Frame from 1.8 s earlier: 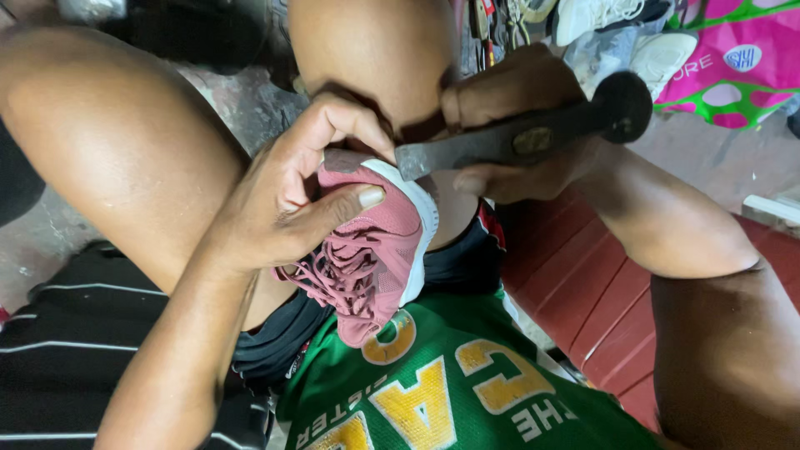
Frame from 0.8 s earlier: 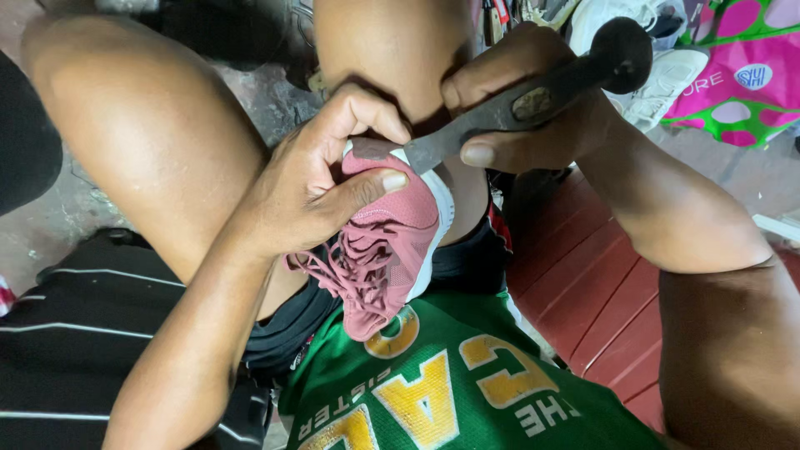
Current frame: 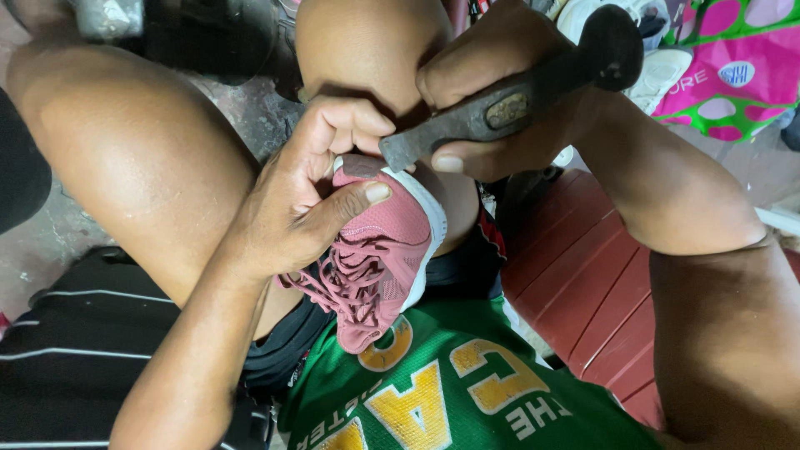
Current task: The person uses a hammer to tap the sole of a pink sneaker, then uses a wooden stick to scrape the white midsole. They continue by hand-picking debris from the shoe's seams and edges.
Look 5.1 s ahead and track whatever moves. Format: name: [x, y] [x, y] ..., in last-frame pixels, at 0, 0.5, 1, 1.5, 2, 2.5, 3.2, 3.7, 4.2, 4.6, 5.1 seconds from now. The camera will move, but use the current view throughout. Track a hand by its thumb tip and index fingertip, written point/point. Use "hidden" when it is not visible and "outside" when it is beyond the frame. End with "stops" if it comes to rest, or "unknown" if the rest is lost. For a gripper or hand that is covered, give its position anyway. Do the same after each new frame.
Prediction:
pink sneaker with white sole: [380, 250] [381, 253] [362, 250] [376, 269] [381, 249] [393, 269] [395, 268] [402, 269] [356, 273] [296, 319] [295, 326]
cobbler's hammer with wooden handle: [508, 110] [499, 133] [556, 99] [495, 177] [504, 156] [500, 198] [504, 199] [528, 162] [575, 195] [548, 232] [512, 250]
left hand: [387, 189]/[379, 131] [389, 191]/[382, 130] [356, 190]/[342, 144] [363, 221]/[337, 161] [340, 208]/[338, 156] [403, 229]/[349, 146] [381, 219]/[352, 166] [390, 234]/[372, 171] [370, 252]/[379, 200] [364, 210]/[391, 167] [362, 261]/[396, 208]
right hand: [447, 169]/[482, 124] [441, 171]/[457, 130] [461, 157]/[495, 128] [411, 219]/[442, 177] [429, 188]/[450, 154] [423, 223]/[431, 181] [422, 229]/[439, 193] [445, 214]/[458, 155] [550, 241]/[507, 202] [491, 255]/[527, 224] [473, 254]/[500, 222]

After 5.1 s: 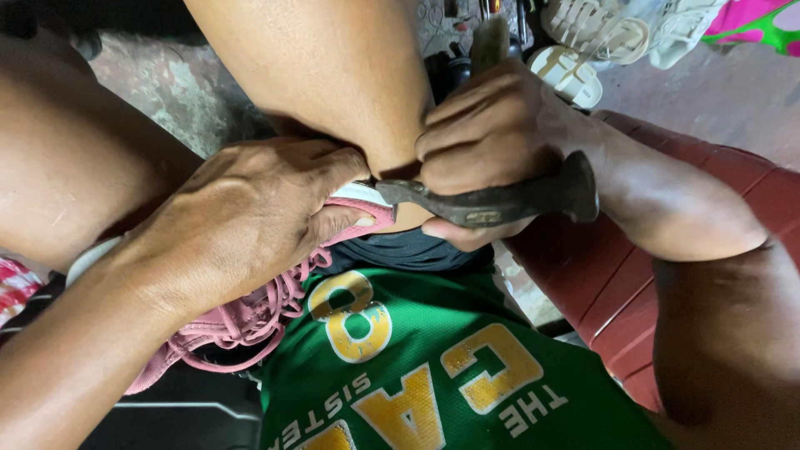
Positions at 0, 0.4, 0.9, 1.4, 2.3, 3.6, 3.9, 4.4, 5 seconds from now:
pink sneaker with white sole: [250, 304] [244, 309] [252, 322] [320, 210] [126, 177] [131, 85] [104, 104] [119, 103] [134, 92]
cobbler's hammer with wooden handle: [485, 210] [479, 230] [504, 169] [448, 146] [463, 165] [457, 184] [466, 212] [451, 194] [482, 163]
left hand: [323, 228]/[359, 164] [335, 226]/[363, 168] [301, 233]/[320, 171] [328, 208]/[291, 158] [344, 205]/[346, 126] [311, 128]/[221, 107] [316, 138]/[247, 139] [323, 166]/[265, 153] [326, 171]/[286, 176]
right hand: [440, 217]/[471, 177] [410, 224]/[430, 194] [423, 215]/[441, 179] [380, 193]/[394, 144] [384, 223]/[404, 141] [387, 220]/[404, 161] [396, 232]/[427, 189] [393, 200]/[444, 171] [411, 186]/[446, 161]

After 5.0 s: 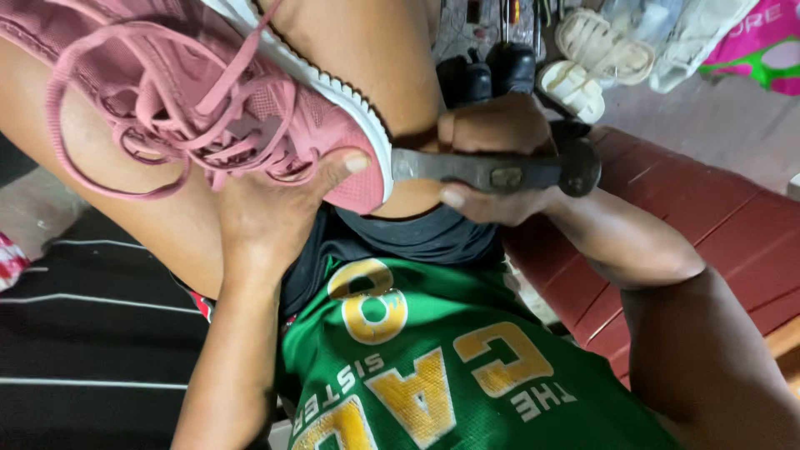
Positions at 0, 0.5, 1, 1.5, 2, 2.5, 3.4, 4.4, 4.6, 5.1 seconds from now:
pink sneaker with white sole: [200, 98] [185, 106] [195, 103] [208, 108] [200, 106] [198, 95] [217, 114] [262, 124] [242, 115] [248, 125]
cobbler's hammer with wooden handle: [502, 174] [466, 228] [505, 172] [477, 211] [483, 190] [460, 199] [447, 170] [455, 218] [441, 171] [453, 188]
left hand: [357, 177]/[319, 180] [354, 183]/[316, 149] [358, 192]/[319, 168] [358, 191]/[320, 186] [360, 187]/[318, 161] [340, 173]/[293, 150] [341, 171]/[327, 155] [346, 190]/[345, 180] [338, 185]/[337, 173] [327, 179]/[326, 166]
right hand: [436, 191]/[469, 171] [421, 216]/[459, 199] [439, 194]/[479, 170] [419, 173]/[462, 148] [419, 202]/[462, 174] [412, 203]/[443, 178] [383, 188]/[426, 169] [397, 202]/[424, 176] [379, 191]/[409, 171] [399, 190]/[434, 157]

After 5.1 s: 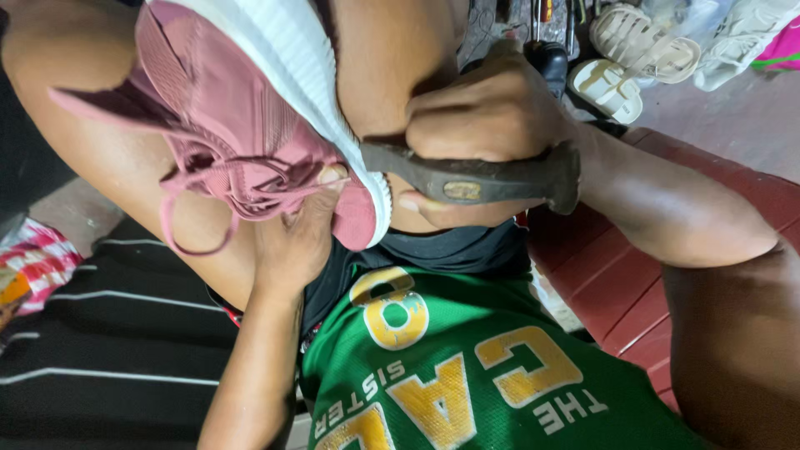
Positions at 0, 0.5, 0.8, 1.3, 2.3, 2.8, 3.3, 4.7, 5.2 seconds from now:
pink sneaker with white sole: [256, 125] [250, 126] [253, 123] [237, 114] [266, 129] [247, 118] [275, 124] [233, 52] [217, 39]
cobbler's hammer with wooden handle: [464, 186] [439, 166] [479, 172] [433, 167] [448, 202] [462, 144] [431, 187] outside [417, 34]
left hand: [336, 178]/[334, 165] [341, 179]/[336, 169] [337, 178]/[333, 168] [333, 165]/[327, 156] [333, 168]/[336, 185] [295, 160]/[312, 179] [345, 169]/[343, 166] [320, 136]/[310, 96] [251, 112]/[173, 17]
right hand: [409, 189]/[444, 154] [389, 208]/[417, 180] [425, 197]/[459, 161] [377, 195]/[414, 170] [401, 174]/[422, 154] [382, 167]/[432, 130] [373, 173]/[395, 142] [282, 44]/outside [331, 115]/[321, 2]

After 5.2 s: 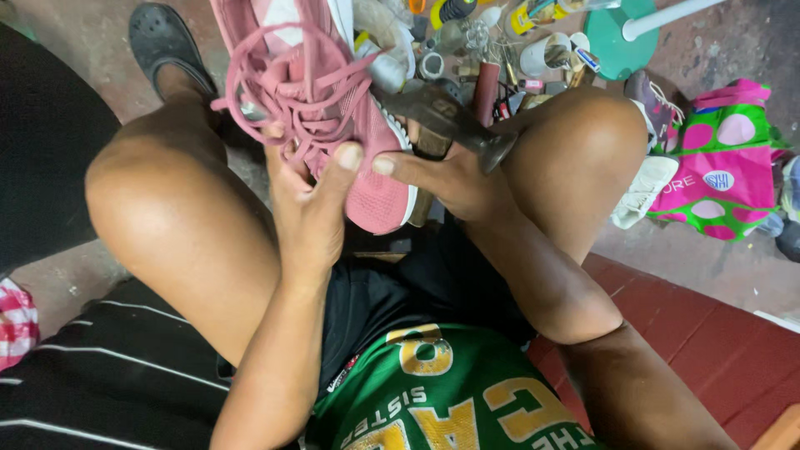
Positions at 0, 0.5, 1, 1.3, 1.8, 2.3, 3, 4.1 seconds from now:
pink sneaker with white sole: [328, 106] [301, 124] [193, 116] [187, 117] [187, 121] [152, 127] [199, 99] [149, 84]
cobbler's hammer with wooden handle: [448, 127] [441, 112] [430, 124] [422, 127] [421, 129] [421, 148] [430, 148] [411, 132]
left hand: [353, 147]/[303, 90] [206, 147]/[246, 91] [132, 163]/[144, 97] [141, 166]/[154, 114] [122, 184]/[157, 87] [121, 178]/[176, 87] [148, 131]/[195, 86] [97, 171]/[109, 96]
right hand: [379, 168]/[391, 99] [376, 169]/[417, 158] [384, 157]/[385, 97] [375, 181]/[366, 128] [368, 189]/[358, 136] [360, 209]/[386, 184] [360, 172]/[399, 154] [351, 159]/[362, 155]

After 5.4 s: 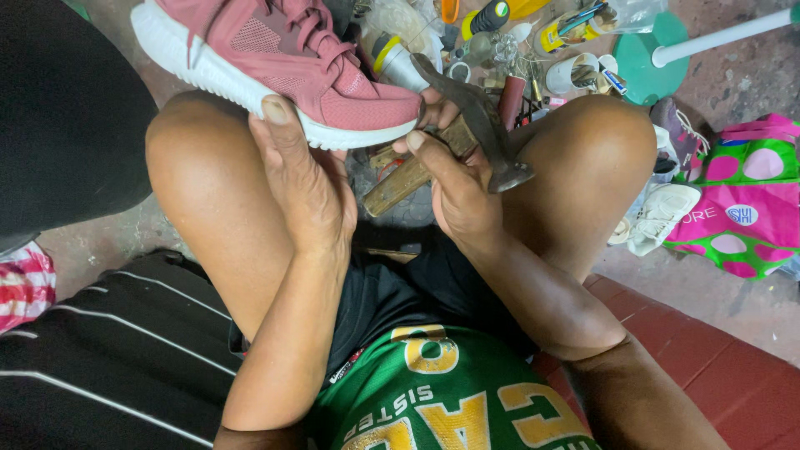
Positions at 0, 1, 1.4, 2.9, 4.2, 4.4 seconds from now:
pink sneaker with white sole: [281, 65] [295, 97] [305, 136] [338, 149] [292, 26] [301, 22]
cobbler's hammer with wooden handle: [469, 131] [466, 142] [426, 183] hidden [571, 71] [559, 94]
left hand: [264, 110]/[276, 77] [270, 159]/[264, 81] [232, 176]/[275, 111] [274, 139]/[368, 120] outside outside
right hand: [418, 143]/[438, 116] [447, 134]/[453, 128] [412, 188]/[416, 172] [361, 218]/[347, 196] [568, 101]/[564, 76] [547, 106]/[547, 93]

